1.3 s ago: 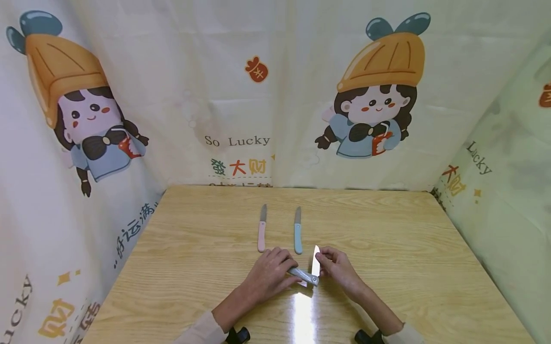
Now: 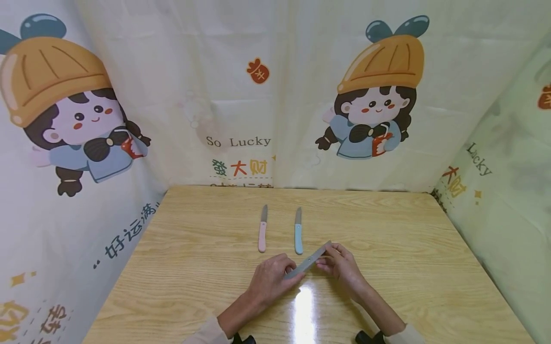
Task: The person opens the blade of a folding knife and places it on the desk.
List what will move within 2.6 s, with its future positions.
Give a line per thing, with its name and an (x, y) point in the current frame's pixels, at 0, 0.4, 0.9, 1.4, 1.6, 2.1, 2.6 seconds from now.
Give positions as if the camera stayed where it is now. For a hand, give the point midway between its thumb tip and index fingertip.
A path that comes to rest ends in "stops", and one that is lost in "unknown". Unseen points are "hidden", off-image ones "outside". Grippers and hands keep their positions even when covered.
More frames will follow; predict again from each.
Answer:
gray folding knife: (308, 262) (313, 255) (311, 255) (318, 236) (318, 235) (325, 233) (325, 233)
right hand: (324, 251) (314, 254) (312, 253) (318, 233) (318, 232) (326, 230) (327, 229)

